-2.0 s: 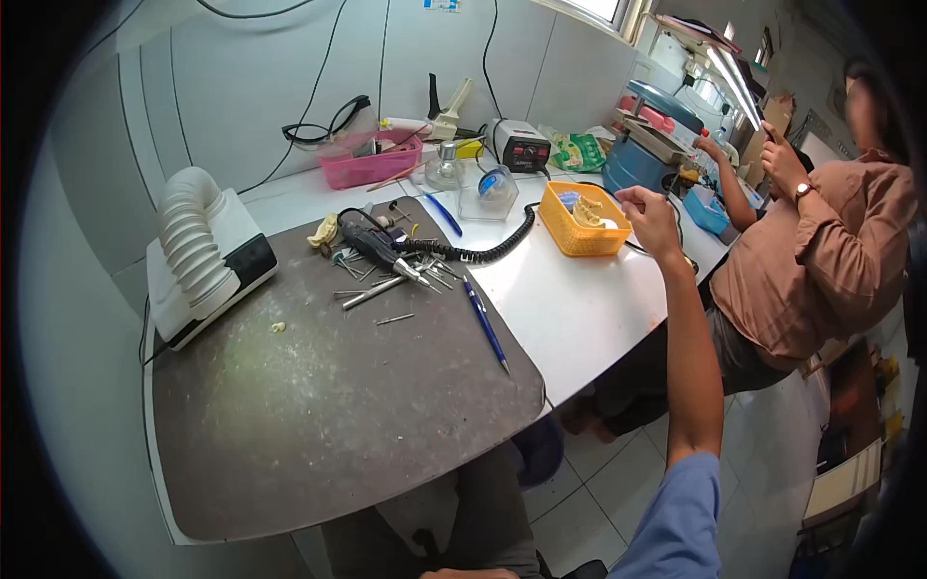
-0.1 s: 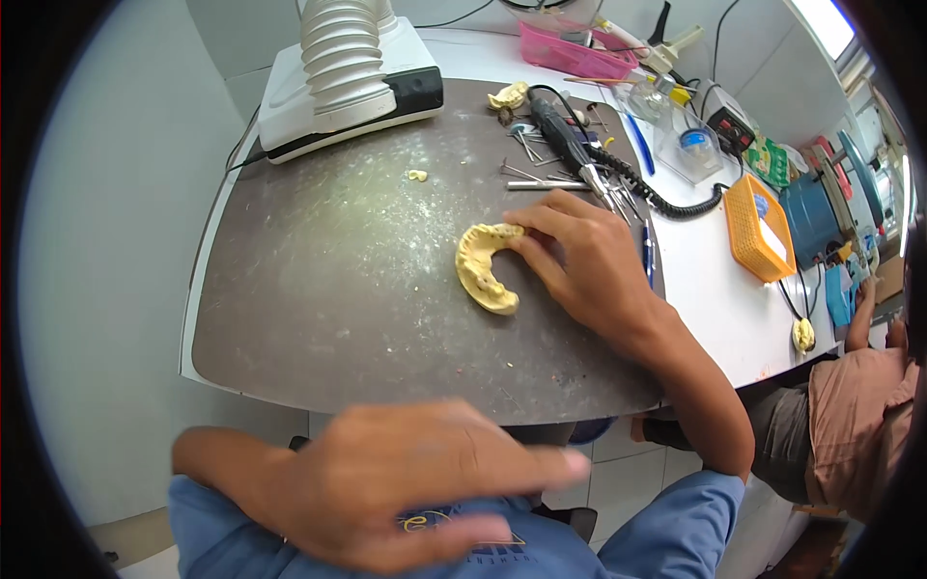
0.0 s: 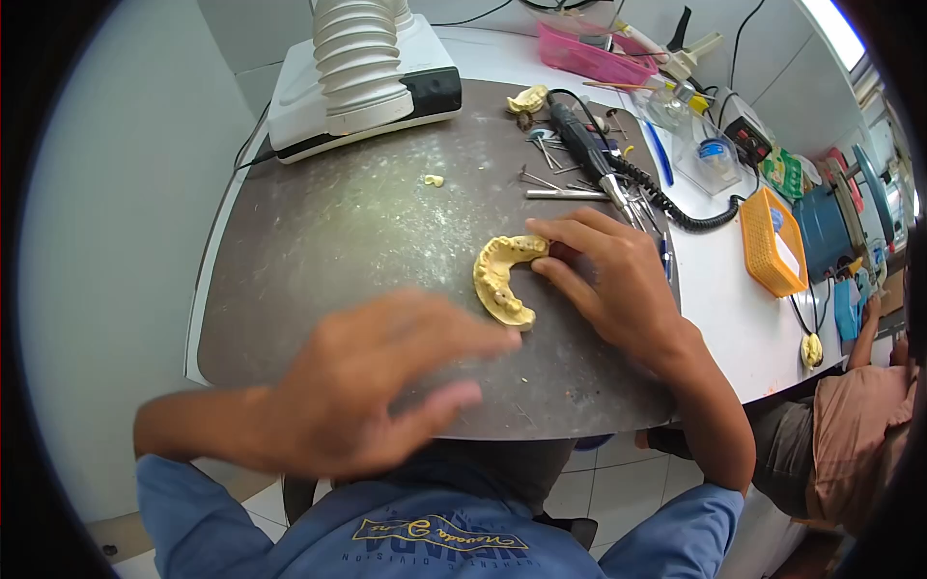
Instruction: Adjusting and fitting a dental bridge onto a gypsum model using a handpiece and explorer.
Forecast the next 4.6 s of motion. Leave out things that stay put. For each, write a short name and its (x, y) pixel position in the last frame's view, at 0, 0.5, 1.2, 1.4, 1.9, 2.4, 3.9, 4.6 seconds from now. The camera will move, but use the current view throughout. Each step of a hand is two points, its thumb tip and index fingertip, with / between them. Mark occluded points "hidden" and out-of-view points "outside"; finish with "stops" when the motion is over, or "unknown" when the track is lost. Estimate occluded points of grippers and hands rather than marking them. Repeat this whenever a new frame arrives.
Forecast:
yellow gypsum dental arch model: (492, 275) (487, 279) (488, 289) (489, 291) (483, 285) (478, 316) (520, 275) (519, 260)
black dental handpiece with coiled cord: (587, 152) (587, 152) (587, 152) (587, 152) (587, 152) (587, 152) (752, 236) (717, 320)
small tooth-colored dental crown: (521, 245) (521, 245) (521, 245) (521, 245) (521, 245) (462, 279) (483, 263) (483, 263)
left hand: (466, 399)/(505, 341) (494, 344)/(524, 203) (494, 343)/(525, 217) (494, 343)/(527, 223) (505, 303)/(519, 204) (451, 283)/(492, 259) (459, 294)/(477, 259) (473, 296)/(487, 258)
right hand: (545, 264)/(537, 231) (544, 264)/(536, 236) (540, 278)/(536, 237) (541, 278)/(538, 235) (536, 277)/(526, 228) (535, 354)/(543, 287) (771, 244)/(742, 222) (676, 300)/(700, 270)

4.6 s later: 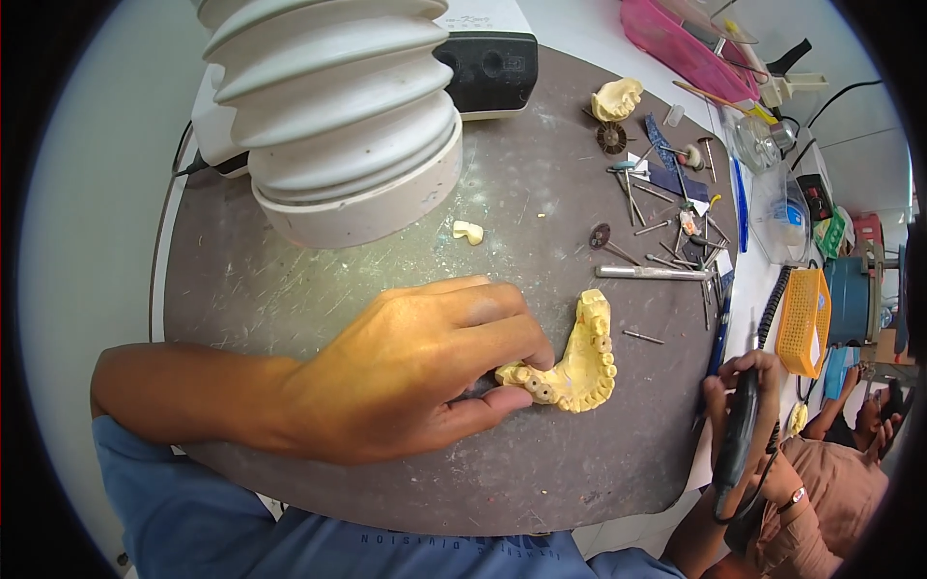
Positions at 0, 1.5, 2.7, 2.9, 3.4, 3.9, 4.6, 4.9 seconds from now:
yellow gypsum dental arch model: (582, 373) (565, 365) (582, 351) (576, 343) (577, 347) (586, 357) (595, 385) (595, 384)
black dental handpiece with coiled cord: (739, 423) (631, 487) stops
blue and clear toothbrush: (739, 179) (739, 179) (642, 447) (608, 459) (679, 445) (741, 264) (702, 228) (702, 228)
left hand: (514, 400)/(543, 367) (488, 401)/(524, 362) (531, 416)/(584, 302) (524, 402)/(568, 296) (526, 401)/(569, 299) (525, 409)/(595, 297) (524, 418)/(558, 372) (526, 419)/(555, 371)
right hand: (709, 381)/(742, 362) (664, 415)/(704, 399) (662, 489)/(668, 434) (647, 483)/(637, 436) (690, 465)/(706, 419) (750, 292)/(754, 282) (567, 433)/(633, 293) (563, 431)/(622, 293)

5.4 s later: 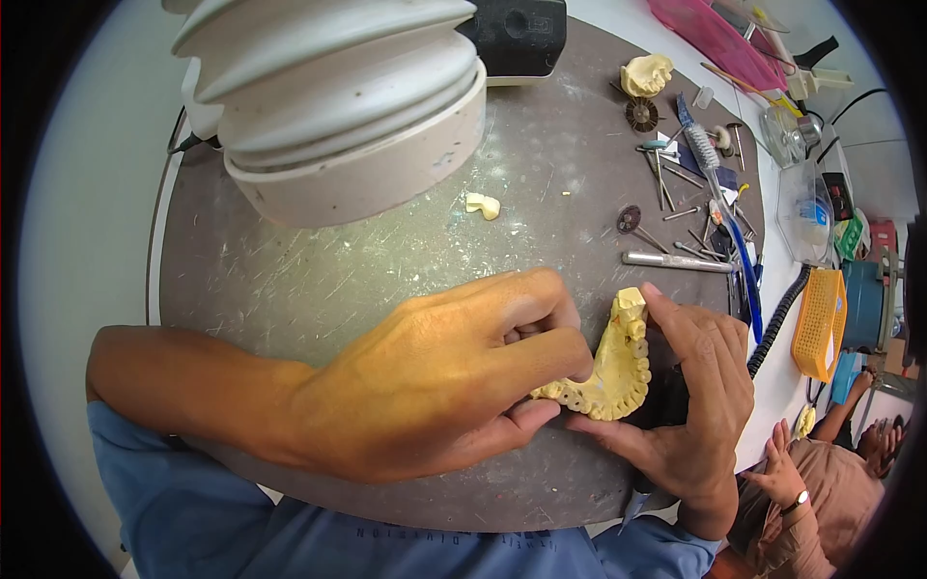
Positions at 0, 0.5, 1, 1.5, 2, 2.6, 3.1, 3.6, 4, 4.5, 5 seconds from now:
yellow gypsum dental arch model: (614, 381) (614, 388) (613, 390) (611, 386) (608, 382) (603, 361) (607, 354) (605, 352) (606, 356) (604, 353) (611, 365)
left hand: (539, 413)/(577, 376) (535, 413)/(564, 391) (528, 409)/(559, 395) (537, 408)/(567, 388) (533, 406)/(561, 387) (530, 396)/(555, 377) (536, 395)/(554, 376) (534, 395)/(558, 376) (536, 398)/(560, 381) (532, 397)/(556, 380) (536, 389)/(560, 372)
right hand: (571, 424)/(649, 290) (571, 424)/(652, 296) (571, 424)/(656, 299) (571, 423)/(647, 296) (572, 415)/(644, 294) (574, 418)/(607, 385) (582, 408)/(599, 388) (583, 407)/(599, 388) (580, 411)/(600, 392) (581, 407)/(604, 390) (579, 399)/(626, 307)

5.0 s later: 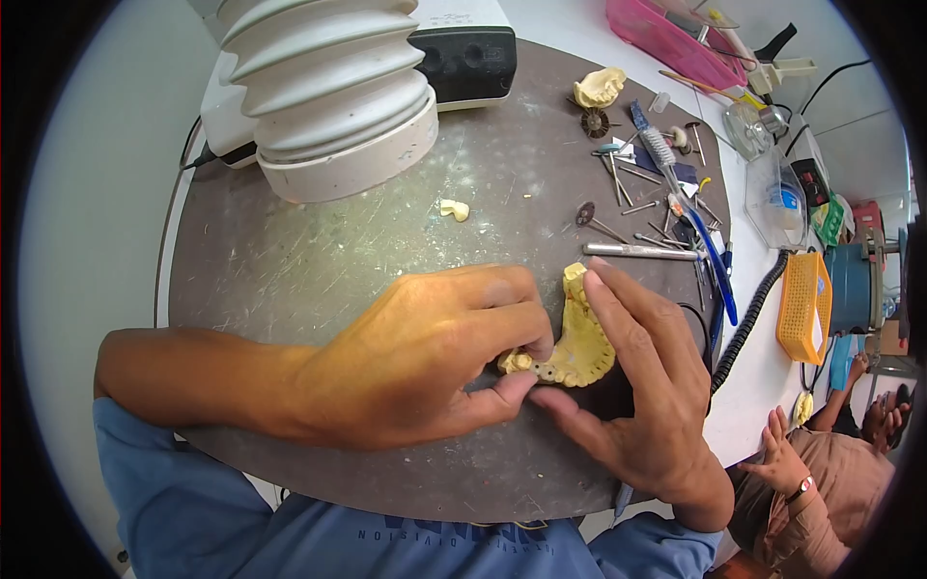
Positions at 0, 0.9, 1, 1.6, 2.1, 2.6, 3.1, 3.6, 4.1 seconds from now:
yellow gypsum dental arch model: (582, 349) (587, 335) (587, 335) (581, 321) (584, 334) (580, 331) (593, 325) stops
small tooth-colored dental crown: (536, 368) (542, 353) (545, 353) (570, 337) (588, 342) (579, 346) (573, 356) (557, 354) (562, 359)
left hand: (514, 376)/(533, 356) (518, 353)/(534, 338) (516, 354)/(531, 338) (529, 361)/(558, 321) (551, 370)/(582, 331) (542, 369)/(571, 334) (526, 368)/(554, 338) (518, 369)/(553, 341) (531, 376)/(552, 344)
right hand: (557, 387)/(588, 290) (558, 372)/(590, 267) (560, 370)/(592, 269) (582, 358)/(602, 322) (595, 345)/(605, 329) (594, 350)/(605, 333) (585, 364)/(598, 352) (583, 370)/(586, 356) (575, 370)/(587, 349)

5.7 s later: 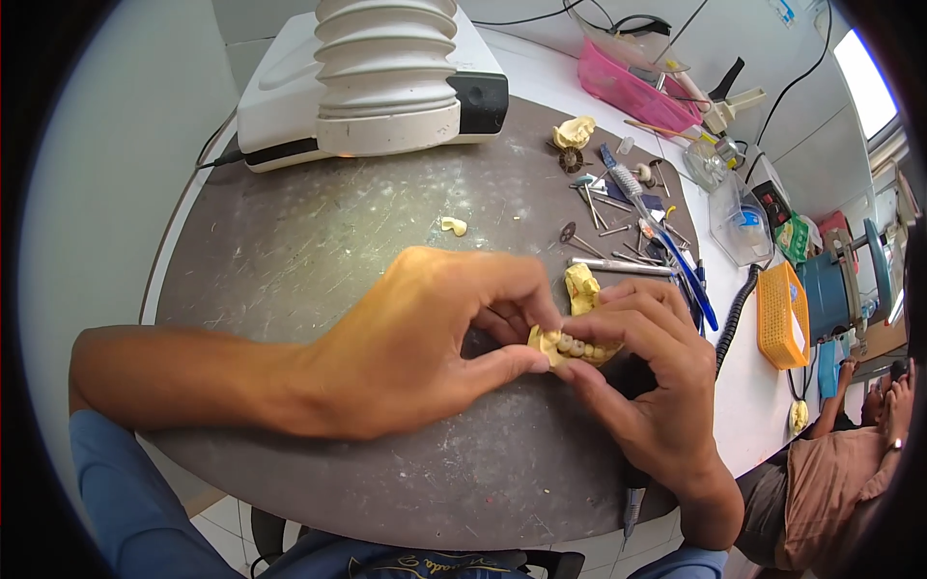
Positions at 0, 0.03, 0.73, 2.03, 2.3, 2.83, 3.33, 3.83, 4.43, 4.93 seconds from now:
yellow gypsum dental arch model: (582, 327) (583, 325) (575, 334) (569, 337) (570, 336) (567, 338) (576, 348) (574, 345) (580, 353) (573, 354)
black dental handpiece with coiled cord: (636, 478) (636, 478) (636, 478) (636, 478) (636, 478) (636, 478) (636, 478) (799, 396) (671, 344) (637, 366)
small tooth-colored dental crown: (565, 343) (565, 343) hidden (536, 370) (535, 369) (534, 371) (533, 371) (533, 366) (522, 330) (517, 348)
left hand: (535, 372)/(539, 335) (538, 365)/(542, 328) (555, 367)/(570, 329) (518, 375)/(523, 361) (519, 374)/(522, 361) (514, 379)/(522, 357) (518, 385)/(523, 362) (523, 377)/(525, 352) (508, 351)/(513, 315) (496, 364)/(515, 334)
right hand: (572, 367)/(578, 332) (573, 366)/(582, 325) (584, 351)/(586, 340) (546, 399)/(571, 367) (547, 397)/(573, 366) (546, 399)/(571, 368) (602, 486)/(679, 463) (813, 378)/(773, 380) (578, 420)/(643, 298) (545, 411)/(600, 328)

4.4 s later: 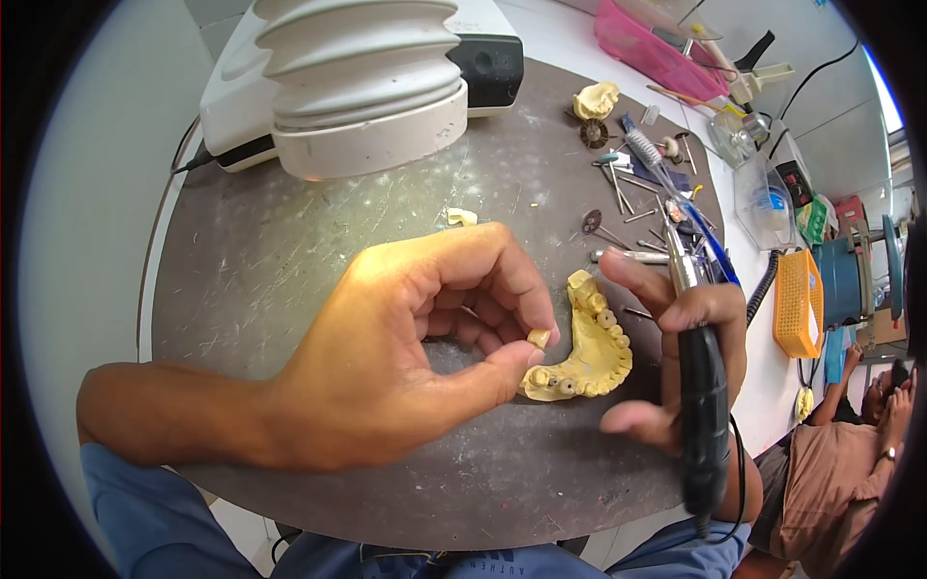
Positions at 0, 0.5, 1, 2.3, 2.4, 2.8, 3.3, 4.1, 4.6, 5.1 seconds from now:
yellow gypsum dental arch model: (600, 359) (591, 355) (591, 359) (586, 338) (583, 338) (594, 340) (590, 343) (587, 338) stops
black dental handpiece with coiled cord: (701, 376) (659, 378) (777, 384) (655, 426) (655, 426) (655, 426) (655, 426) (655, 426) (655, 426) (659, 414)
blue and clear toothbrush: (688, 207) (688, 207) (688, 207) (736, 224) (728, 312) (629, 419) (671, 450) (644, 423) (666, 269) (660, 253)
small tooth-colored dental crown: (539, 337) (532, 353) hidden hidden hidden hidden hidden hidden (484, 328) (488, 322)
left hand: (524, 362)/(530, 324) (511, 374)/(531, 341) (467, 369)/(497, 350) (546, 404)/(604, 304) (544, 405)/(598, 303) (552, 399)/(607, 299) (545, 398)/(601, 302) (542, 397)/(600, 302) (477, 385)/(519, 273) (465, 348)/(487, 319)
right hand: (595, 427)/(668, 302) (560, 410)/(621, 330) (791, 429)/(712, 336) (743, 267)/(740, 235) (732, 359)/(729, 314) (654, 456)/(640, 421) (670, 476)/(667, 440) (668, 470)/(668, 424) (705, 295)/(721, 263) (638, 452)/(687, 433)

